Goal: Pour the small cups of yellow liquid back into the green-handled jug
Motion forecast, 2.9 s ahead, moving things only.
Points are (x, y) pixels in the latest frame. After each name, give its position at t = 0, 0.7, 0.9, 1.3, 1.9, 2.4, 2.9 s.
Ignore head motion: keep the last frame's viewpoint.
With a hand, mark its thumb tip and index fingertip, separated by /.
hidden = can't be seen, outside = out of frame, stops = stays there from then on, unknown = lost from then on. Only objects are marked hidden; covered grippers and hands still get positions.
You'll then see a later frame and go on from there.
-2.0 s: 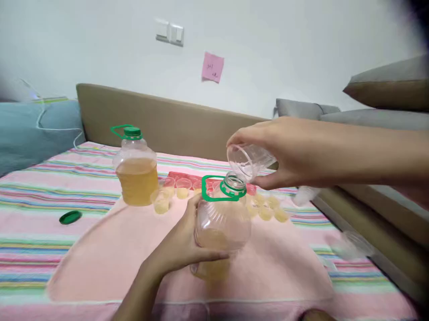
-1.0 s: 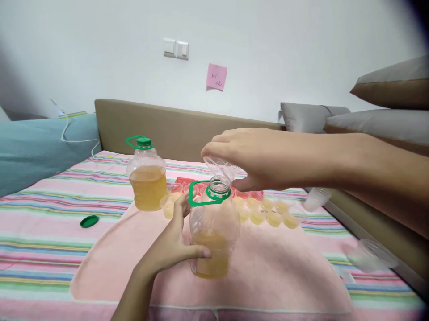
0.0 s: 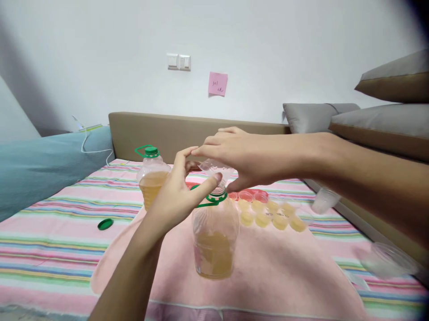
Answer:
left hand: (220, 173)/(203, 151) (216, 176)/(206, 161) (215, 178)/(205, 162) (213, 177)/(203, 163) (219, 183)/(203, 165) (216, 181)/(199, 161) (213, 181)/(198, 164)

